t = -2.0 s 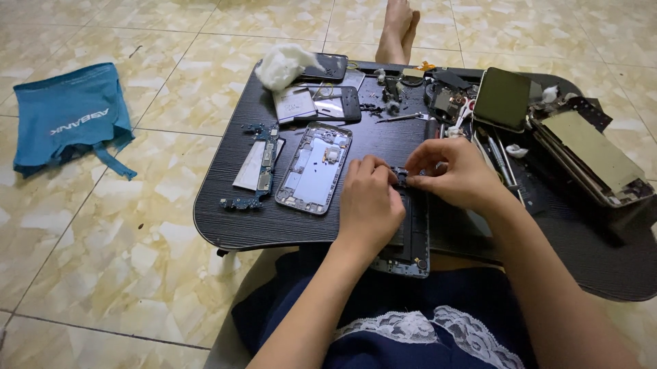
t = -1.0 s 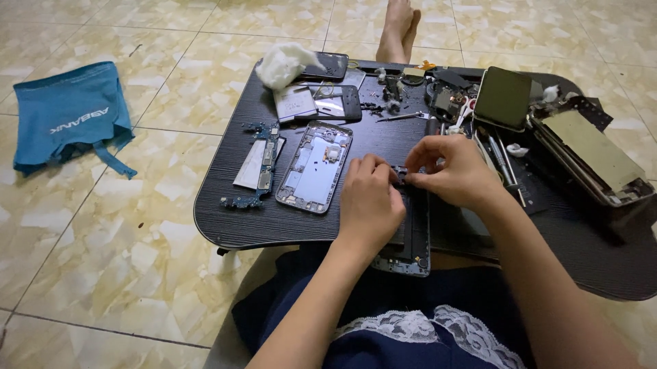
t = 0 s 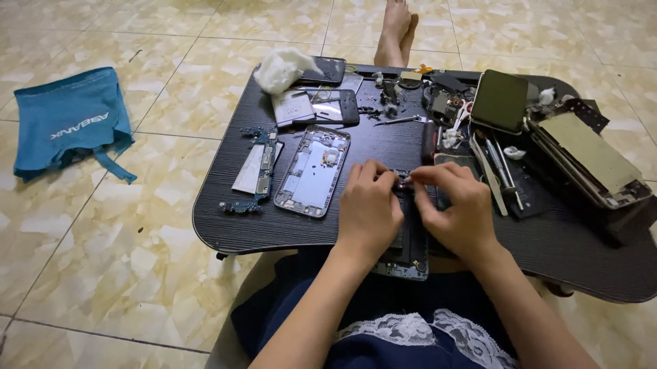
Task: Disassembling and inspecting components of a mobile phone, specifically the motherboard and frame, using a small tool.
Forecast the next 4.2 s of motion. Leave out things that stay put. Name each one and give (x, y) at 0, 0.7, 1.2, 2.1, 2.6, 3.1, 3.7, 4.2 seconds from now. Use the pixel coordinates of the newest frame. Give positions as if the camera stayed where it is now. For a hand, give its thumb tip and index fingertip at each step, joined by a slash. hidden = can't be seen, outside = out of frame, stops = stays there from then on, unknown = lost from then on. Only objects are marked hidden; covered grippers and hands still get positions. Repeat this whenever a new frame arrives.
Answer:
right hand: (417, 182)/(409, 173) (412, 185)/(406, 179) (426, 173)/(417, 172) (419, 179)/(411, 174) stops

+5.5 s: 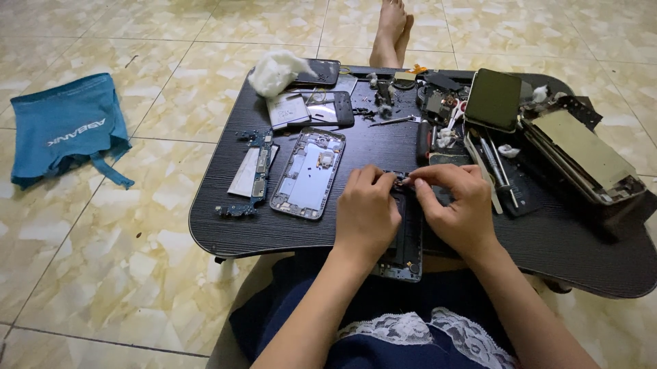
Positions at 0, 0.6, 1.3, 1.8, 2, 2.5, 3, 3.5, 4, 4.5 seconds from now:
right hand: (417, 182)/(411, 175) (422, 177)/(415, 171) (413, 182)/(405, 175) (414, 183)/(404, 176) (414, 181)/(405, 176) (415, 182)/(404, 177) (403, 197)/(405, 181) (419, 187)/(408, 184) (415, 190)/(404, 186) (414, 190)/(403, 185)

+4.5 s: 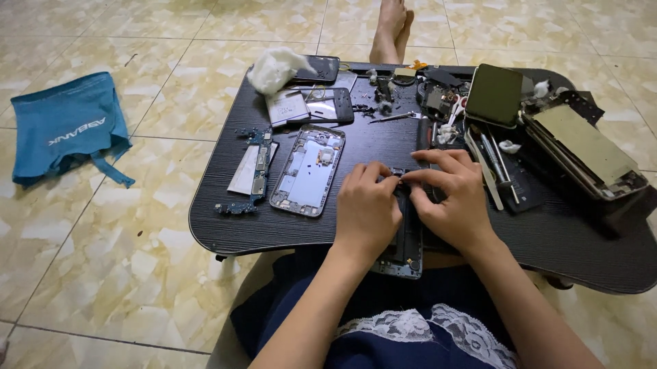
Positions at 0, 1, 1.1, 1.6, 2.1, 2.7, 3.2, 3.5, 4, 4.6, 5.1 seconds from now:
dark phone mid-frame: (400, 223) (400, 225) (400, 226) (401, 225) (400, 225) (400, 225) (401, 226) (401, 226) (400, 225) (401, 223) (389, 196)
left hand: (389, 194)/(398, 185) (391, 194)/(400, 186) (390, 194)/(400, 187) (388, 194)/(398, 182) (389, 195)/(398, 186) (389, 196)/(398, 186) (392, 194)/(399, 185) (392, 195)/(399, 186) (392, 195)/(400, 186) (392, 193)/(400, 185) (372, 167)/(384, 162)
right hand: (414, 186)/(404, 181) (414, 187)/(405, 183) (414, 189)/(405, 184) (412, 190)/(403, 185) (412, 187)/(404, 183) (411, 188)/(405, 183) (410, 187)/(406, 181) (411, 188)/(403, 183) (410, 189)/(403, 183) (409, 195)/(405, 184) (425, 164)/(416, 154)

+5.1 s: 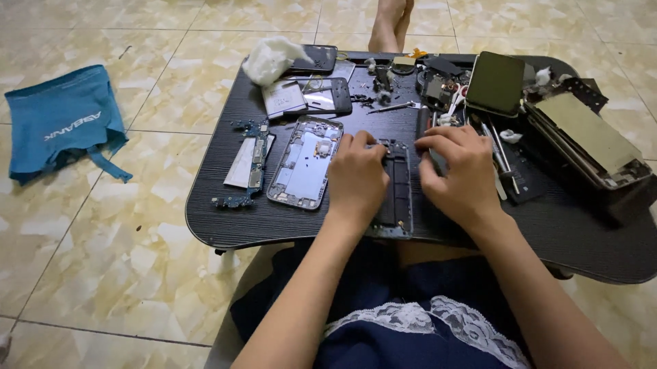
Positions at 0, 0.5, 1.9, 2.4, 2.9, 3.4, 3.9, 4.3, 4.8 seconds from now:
right hand: (424, 157)/(415, 147) (417, 165)/(401, 139) (408, 172)/(395, 146) (406, 172)/(394, 147) (407, 171)/(393, 147) (390, 157)/(389, 142) (391, 154)/(386, 139) (388, 156)/(382, 142) (399, 162)/(393, 147)

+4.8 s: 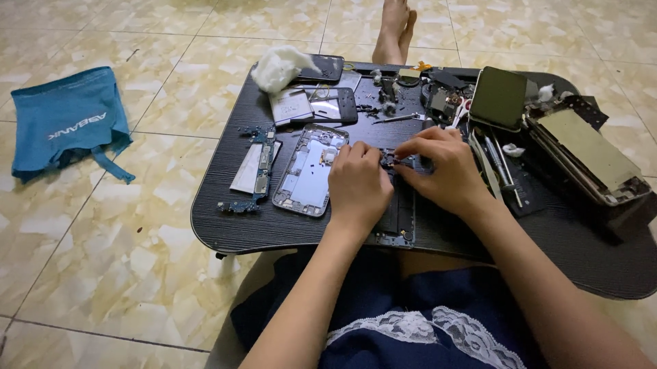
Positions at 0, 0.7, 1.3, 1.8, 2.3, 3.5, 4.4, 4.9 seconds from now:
left hand: (376, 168)/(379, 162) (400, 170)/(394, 164) (406, 172)/(395, 165) (399, 178)/(384, 164) (396, 173)/(386, 158) (387, 164)/(392, 165) (390, 163)/(390, 162) (384, 163)/(386, 158)
right hand: (403, 170)/(397, 156) (418, 163)/(408, 152) (415, 166)/(407, 157) (412, 172)/(400, 160) (408, 173)/(398, 160) (419, 170)/(404, 156) stops

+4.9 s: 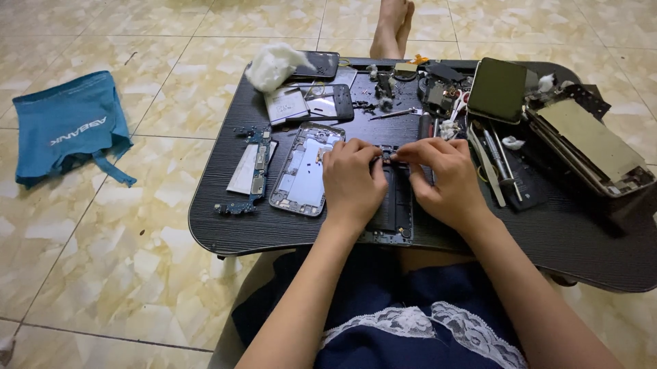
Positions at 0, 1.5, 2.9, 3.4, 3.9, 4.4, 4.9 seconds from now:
blue phone motherboard: (259, 170) (259, 170) (259, 170) (257, 164) (258, 165) (256, 165) (356, 144)
left hand: (379, 161)/(381, 156) (373, 164)/(376, 149) (264, 157)/(247, 152) (267, 173)/(249, 178) (266, 174)/(250, 177) (266, 174)/(250, 176) (357, 163)/(336, 159)
right hand: (413, 166)/(396, 154) (424, 160)/(409, 151) (430, 149)/(434, 130) (430, 150)/(431, 135) (430, 150)/(430, 139) (429, 151)/(429, 141) (435, 138)/(438, 130)

